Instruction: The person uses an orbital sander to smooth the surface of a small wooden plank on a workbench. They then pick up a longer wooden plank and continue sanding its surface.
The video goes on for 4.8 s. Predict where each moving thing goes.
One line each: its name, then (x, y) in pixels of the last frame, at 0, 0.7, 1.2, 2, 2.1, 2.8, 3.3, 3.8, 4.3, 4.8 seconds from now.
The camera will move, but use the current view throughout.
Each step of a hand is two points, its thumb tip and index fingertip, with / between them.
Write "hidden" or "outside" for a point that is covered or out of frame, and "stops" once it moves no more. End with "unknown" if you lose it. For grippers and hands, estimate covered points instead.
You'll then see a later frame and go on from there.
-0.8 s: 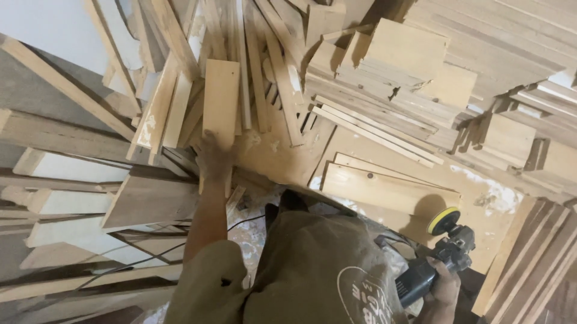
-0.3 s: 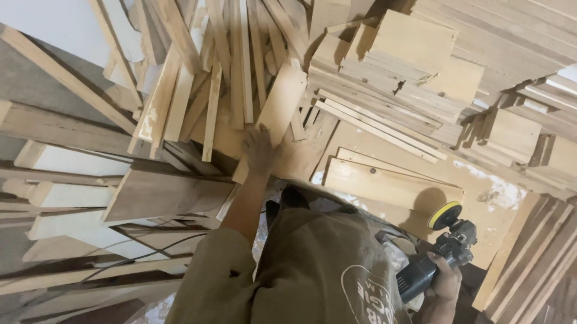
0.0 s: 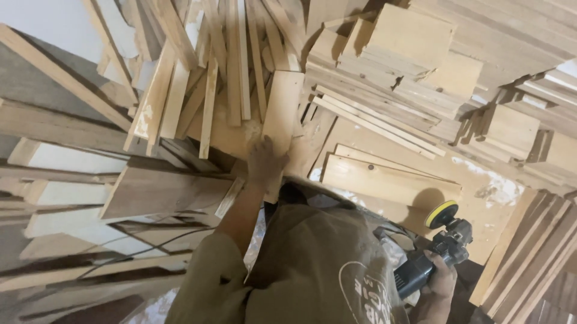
black power sander with yellow pad: (436, 249) (441, 247) (441, 256) (424, 220) (464, 229) (460, 212) (468, 237) (455, 241) (443, 239) (455, 282)
wide pale plank with a knot near one end: (280, 129) (259, 116) (264, 116) stops
left hand: (290, 151)/(266, 133) (275, 137)/(249, 124) (321, 152)/(315, 155) (358, 163)/(358, 147) (358, 164)/(358, 148) (358, 163)/(358, 147) (358, 164)/(360, 147) (359, 164)/(358, 149) (359, 163)/(359, 147) (394, 186)/(396, 162)
right hand: (429, 254)/(429, 247) (434, 262)/(429, 247) (430, 258)/(436, 253) (412, 238)/(429, 231) (447, 241)/(463, 237) (448, 230)/(455, 231) (446, 248)/(460, 247) (433, 251)/(451, 252) (433, 259)/(450, 251) (457, 276)/(456, 272)

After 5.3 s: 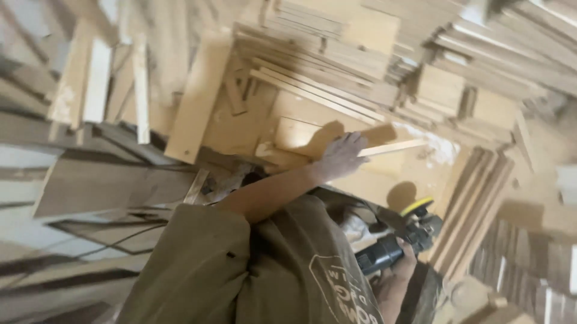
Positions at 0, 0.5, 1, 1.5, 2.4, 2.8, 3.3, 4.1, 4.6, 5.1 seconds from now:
black power sander with yellow pad: (404, 239) (397, 223) (346, 180) (348, 165) (334, 176) (396, 203) (376, 236) (375, 206) (377, 173) (387, 176)
pale pine plank with a knot on its edge: (352, 153) (322, 147) (322, 144) (322, 144) (322, 144) (322, 144) (318, 143) (327, 150) stops
left hand: (368, 160)/(365, 146) (303, 152)/(310, 162) (293, 134)/(287, 115) (292, 134)/(287, 115) (291, 130)/(286, 114) (292, 132)/(286, 114) (302, 161)/(308, 140) (304, 131)/(298, 112) (300, 127)/(300, 114) (300, 127)/(299, 113)
right hand: (400, 239)/(395, 235) (391, 220)/(393, 220) (332, 198)/(353, 186) (328, 174)/(350, 169) (327, 193)/(343, 183) (378, 216)/(393, 214) (365, 234)/(366, 236) (359, 218)/(378, 216) (364, 187)/(381, 183) (373, 189)/(389, 186)

